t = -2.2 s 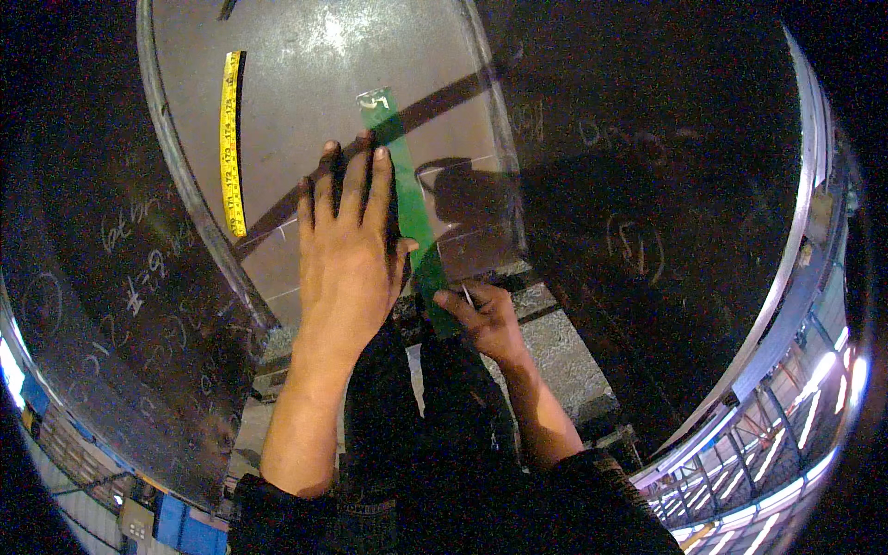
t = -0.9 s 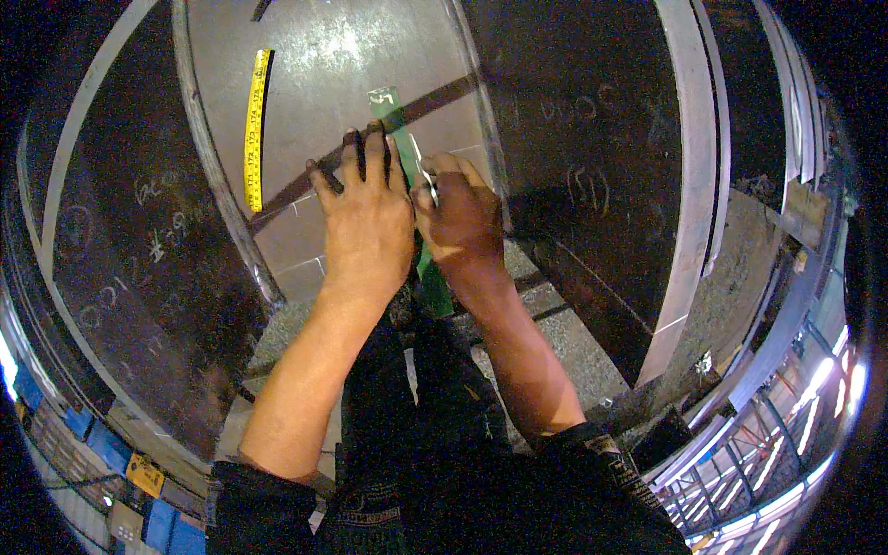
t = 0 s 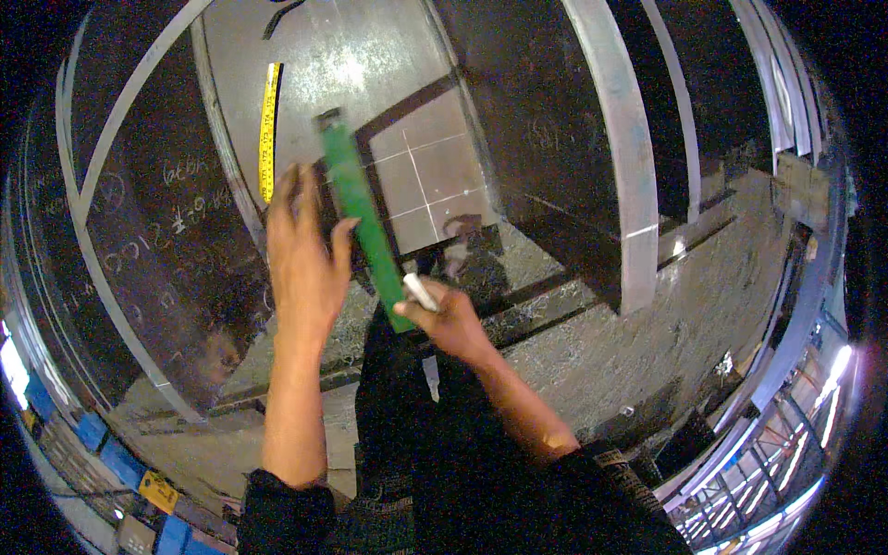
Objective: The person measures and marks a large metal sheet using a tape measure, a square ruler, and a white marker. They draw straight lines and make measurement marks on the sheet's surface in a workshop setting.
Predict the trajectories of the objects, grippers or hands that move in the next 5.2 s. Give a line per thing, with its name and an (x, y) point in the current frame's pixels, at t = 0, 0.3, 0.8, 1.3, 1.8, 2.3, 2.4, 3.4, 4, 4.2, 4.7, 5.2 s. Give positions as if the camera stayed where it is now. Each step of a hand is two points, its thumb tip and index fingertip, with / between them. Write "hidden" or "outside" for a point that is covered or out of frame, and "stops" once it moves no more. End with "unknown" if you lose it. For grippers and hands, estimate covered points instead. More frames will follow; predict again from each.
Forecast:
green ruler: (366, 222) (320, 277) (312, 238) stops
white chalk marker: (420, 291) (380, 329) (380, 293) (380, 284) (380, 283) (380, 285) (379, 286) (383, 286) (384, 286) (382, 287) (386, 287) (390, 292)
left hand: (346, 224)/(310, 168) (313, 275)/(290, 235) (313, 248)/(293, 204) (316, 244)/(296, 202) (314, 244)/(297, 200) (319, 248)/(298, 203) stops
right hand: (398, 309)/(406, 298) (364, 344)/(368, 329) (363, 304)/(366, 293) (358, 293)/(363, 286) (358, 293)/(362, 287) (360, 293)/(364, 289) (358, 293)/(363, 287) (362, 294)/(365, 289) (363, 294)/(368, 291) (360, 296)/(366, 291) (364, 296)/(370, 290) (375, 300)/(388, 282)

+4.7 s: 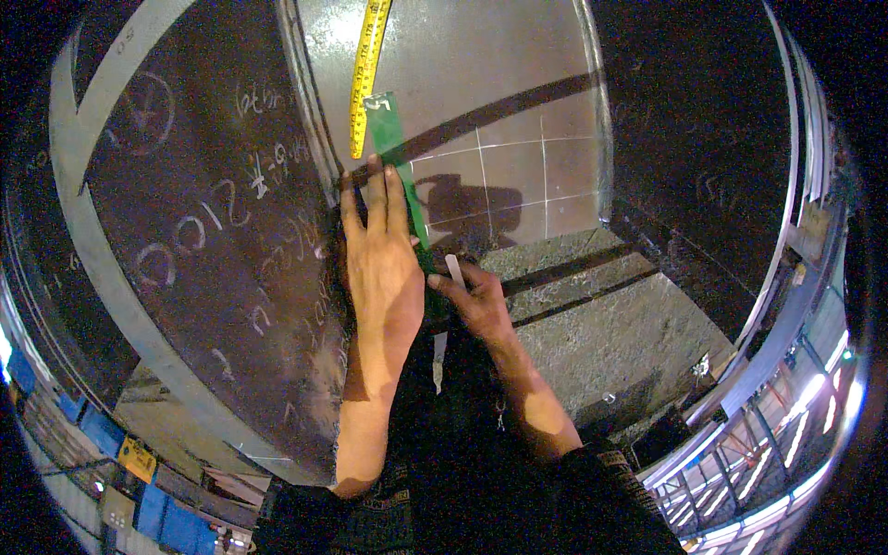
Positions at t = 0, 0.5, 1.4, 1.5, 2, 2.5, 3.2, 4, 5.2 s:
green ruler: (412, 208) (412, 225) (425, 253) (419, 252) (441, 286) (628, 213) (621, 131) stops
white chalk marker: (455, 272) (462, 278) (462, 285) (462, 286) (462, 289) (566, 209) (607, 335) (604, 316) (818, 339)
L-shaped metal square ruler: (122, 44) (122, 44) (122, 44) (122, 44) (122, 44) (122, 44) (122, 44) outside (777, 253)
left hand: (400, 234)/(392, 169) (401, 227)/(391, 163) (402, 218)/(391, 167) (393, 221)/(385, 167) (456, 259)/(438, 200) (448, 348)/(453, 305) (505, 381)/(497, 355) unknown
right hand: (431, 280)/(433, 273) (447, 286)/(458, 266) (432, 248)/(437, 221) (453, 311)/(456, 289) (445, 306)/(443, 298) (551, 220)/(548, 206) (603, 338)/(601, 342) (588, 322)/(592, 317) (828, 345)/(828, 314)

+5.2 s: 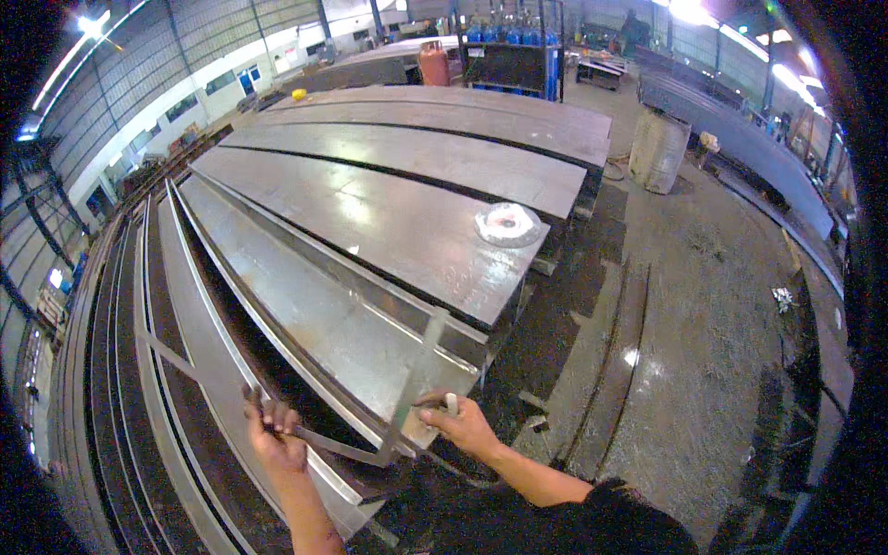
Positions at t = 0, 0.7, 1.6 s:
white chalk marker: (452, 404) (461, 382) (421, 412)
L-shaped metal square ruler: (354, 452) (382, 405) (396, 437)
left hand: (244, 404)/(255, 386) (346, 368)/(350, 361) (341, 390)/(340, 391)
right hand: (419, 414)/(416, 402) (440, 386)/(439, 390) (408, 414)/(416, 423)

